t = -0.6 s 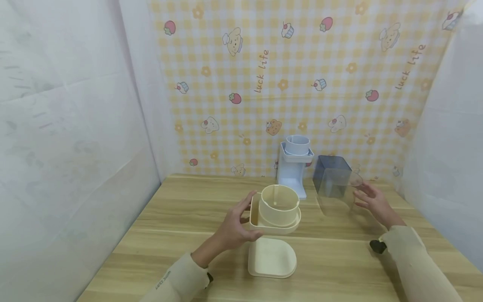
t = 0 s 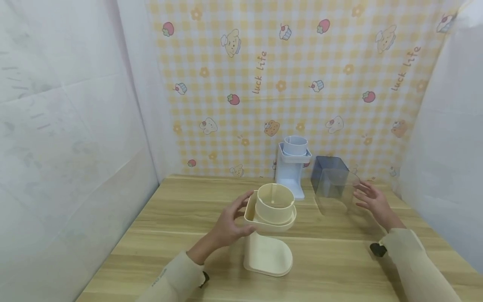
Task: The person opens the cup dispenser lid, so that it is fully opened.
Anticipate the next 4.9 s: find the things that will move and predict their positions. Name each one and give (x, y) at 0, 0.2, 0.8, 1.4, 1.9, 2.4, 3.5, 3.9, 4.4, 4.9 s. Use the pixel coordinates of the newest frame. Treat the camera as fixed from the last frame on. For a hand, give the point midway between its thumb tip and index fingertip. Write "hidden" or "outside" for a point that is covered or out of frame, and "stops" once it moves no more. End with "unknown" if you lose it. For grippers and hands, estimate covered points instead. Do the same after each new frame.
cream cup dispenser stand: (269, 229) (267, 228) (259, 223) (254, 217) (255, 213) (256, 210) (258, 196) (258, 189) (258, 182) (258, 173)
left hand: (253, 209) (251, 209) (235, 205) (238, 195) (245, 193) (246, 192) (249, 179) (249, 173) (249, 166) (249, 158)
right hand: (357, 187) (363, 185) (366, 181) (358, 181) (348, 181) (339, 185) (318, 192) (312, 198) (309, 204) (309, 206)

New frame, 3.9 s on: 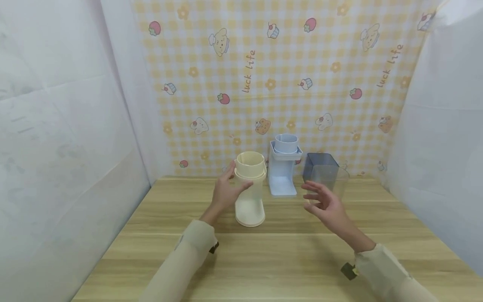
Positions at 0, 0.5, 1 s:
cream cup dispenser stand: (250, 188) (250, 180) (250, 172)
left hand: (241, 172) (241, 165) (240, 157)

